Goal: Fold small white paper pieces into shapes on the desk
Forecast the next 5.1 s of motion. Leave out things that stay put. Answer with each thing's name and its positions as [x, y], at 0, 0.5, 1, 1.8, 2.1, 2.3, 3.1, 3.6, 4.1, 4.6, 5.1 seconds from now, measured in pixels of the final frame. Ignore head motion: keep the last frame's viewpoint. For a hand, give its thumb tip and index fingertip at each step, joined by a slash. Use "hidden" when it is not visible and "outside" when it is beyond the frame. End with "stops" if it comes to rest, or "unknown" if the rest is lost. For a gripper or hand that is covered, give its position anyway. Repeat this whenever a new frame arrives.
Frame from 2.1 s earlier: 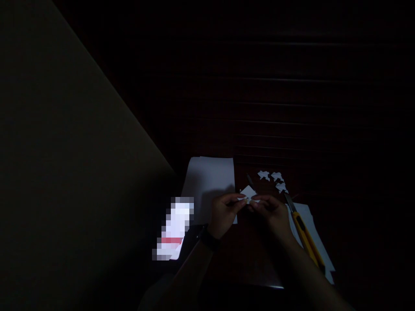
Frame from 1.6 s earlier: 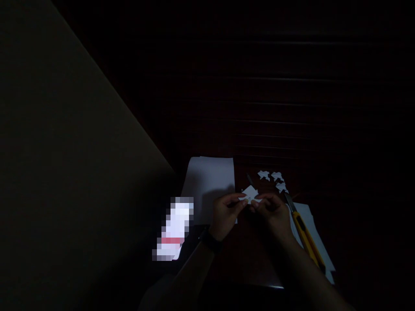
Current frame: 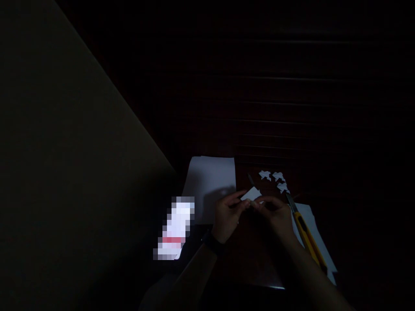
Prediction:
small folded white paper piece: [252, 194] [251, 194] [252, 196] [254, 198] [253, 199] [252, 199] [255, 201] [256, 201] stops
left hand: [249, 201]/[247, 191] [248, 200]/[246, 190] [249, 201]/[246, 191] [252, 204]/[245, 189] [250, 204]/[244, 190] [250, 205]/[244, 190] [250, 204]/[246, 191] [250, 205]/[250, 202] [252, 206]/[253, 207] [251, 206]/[251, 204] [255, 210]/[254, 207]
right hand: [255, 204]/[256, 202] [255, 202]/[258, 200] [256, 204]/[263, 206] [256, 205]/[271, 205] [255, 208]/[270, 207] [254, 208]/[267, 205] [256, 207]/[268, 203] [255, 209]/[261, 193] [257, 210]/[256, 206] [256, 210]/[257, 203] [259, 206]/[262, 197]

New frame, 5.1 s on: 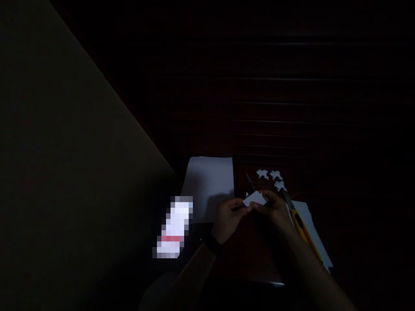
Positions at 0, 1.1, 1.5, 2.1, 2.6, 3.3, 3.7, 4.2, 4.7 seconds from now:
small folded white paper piece: [255, 199] [253, 205] [252, 207] [253, 216] [249, 236] [239, 218] [246, 210] [248, 207] [247, 205]
left hand: [251, 208]/[250, 205] [247, 212]/[245, 215] [248, 212]/[246, 215] [251, 225]/[249, 216] [251, 242]/[248, 236] [238, 220]/[235, 206] [243, 208]/[242, 197] [245, 203]/[247, 204] [242, 199]/[246, 201]
right hand: [254, 203]/[258, 194] [252, 209]/[254, 197] [253, 214]/[253, 199] [253, 227]/[255, 208] [257, 262]/[259, 225] [250, 237]/[242, 223] [249, 225]/[245, 217] [252, 219]/[247, 208] [252, 207]/[246, 203]

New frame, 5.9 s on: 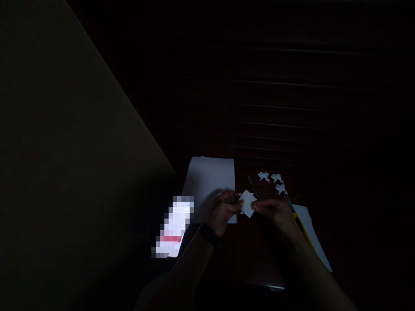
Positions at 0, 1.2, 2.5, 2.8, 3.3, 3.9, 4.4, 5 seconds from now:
left hand: [244, 203]/[241, 196] [243, 200]/[245, 202] [251, 208]/[252, 201] [249, 208]/[251, 205] [249, 215]/[250, 212] [251, 217]/[250, 214] [253, 213]/[250, 212] [251, 208]/[249, 207]
right hand: [254, 207]/[254, 204] [256, 203]/[255, 201] [257, 205]/[255, 199] [255, 209]/[253, 203] [256, 215]/[255, 212] [256, 216]/[256, 213] [255, 213]/[257, 211] [254, 208]/[256, 208]

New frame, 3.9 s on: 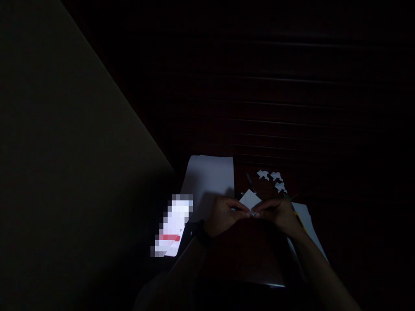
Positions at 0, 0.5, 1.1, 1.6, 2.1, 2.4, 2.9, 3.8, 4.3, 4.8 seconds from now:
small folded white paper piece: [250, 200] [250, 199] [249, 195] [249, 194] [248, 195] [247, 196] [247, 200] [243, 200] stops
left hand: [250, 215]/[249, 213] [252, 211]/[249, 210] [250, 206]/[247, 206] [248, 203]/[244, 200] [247, 203]/[235, 199] [246, 201]/[233, 197] [250, 206]/[242, 195] [244, 200]/[237, 194] stops
right hand: [255, 214]/[254, 211] [254, 212]/[256, 210] [253, 206]/[255, 206] [253, 203]/[261, 206] [253, 204]/[263, 206] [252, 207]/[260, 200] [250, 211]/[253, 193] [249, 211]/[252, 195] [250, 210]/[253, 195] [250, 206]/[254, 196]

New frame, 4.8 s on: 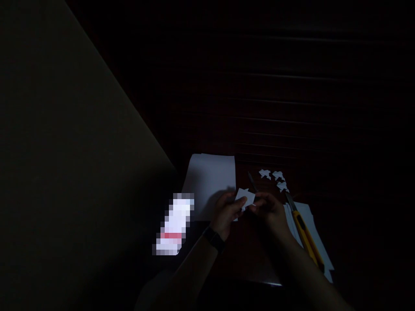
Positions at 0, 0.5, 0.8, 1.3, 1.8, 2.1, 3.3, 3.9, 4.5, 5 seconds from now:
small folded white paper piece: [245, 198] [248, 198] [247, 197] [246, 198] [251, 195] [252, 194] [253, 199] [256, 202] [257, 202] [253, 195]
left hand: [245, 199]/[240, 194] [246, 199]/[241, 193] [246, 200]/[240, 192] [247, 200]/[241, 193] [249, 199]/[245, 189] [252, 202]/[245, 189] [251, 202]/[244, 188] [254, 206]/[247, 189] [252, 204]/[246, 189] [250, 202]/[245, 192]
right hand: [253, 206]/[256, 196] [256, 204]/[257, 194] [255, 205]/[254, 203] [253, 206]/[253, 205] [255, 205]/[256, 205] [255, 204]/[257, 205] [255, 208]/[264, 198] [254, 213]/[257, 193] [253, 211]/[256, 192] [256, 201]/[261, 190]

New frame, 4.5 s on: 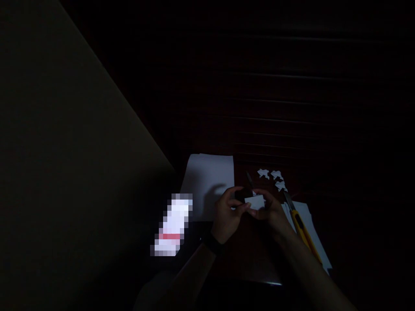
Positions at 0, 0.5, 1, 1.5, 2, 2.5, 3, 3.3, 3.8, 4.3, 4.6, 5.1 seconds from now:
small folded white paper piece: [255, 202] [251, 194] [247, 208] [245, 209] [245, 216] [246, 214] [245, 210] [246, 210] [248, 212] [251, 225] [248, 225] [243, 222]
left hand: [249, 203]/[244, 188] [248, 201]/[243, 192] [246, 205]/[244, 193] [245, 205]/[240, 197] [246, 214]/[244, 209] [246, 212]/[244, 208] [246, 208]/[244, 205] [246, 208]/[244, 205] [247, 210]/[247, 208] [251, 224]/[250, 218] [248, 225]/[247, 220] [247, 224]/[244, 218]
right hand: [251, 211]/[254, 192] [254, 201]/[259, 189] [257, 218]/[253, 208] [256, 217]/[251, 209] [257, 221]/[253, 214] [255, 222]/[251, 212] [254, 219]/[251, 208] [254, 219]/[251, 208] [256, 222]/[254, 211] [260, 235]/[259, 222] [258, 237]/[255, 223] [253, 232]/[250, 223]

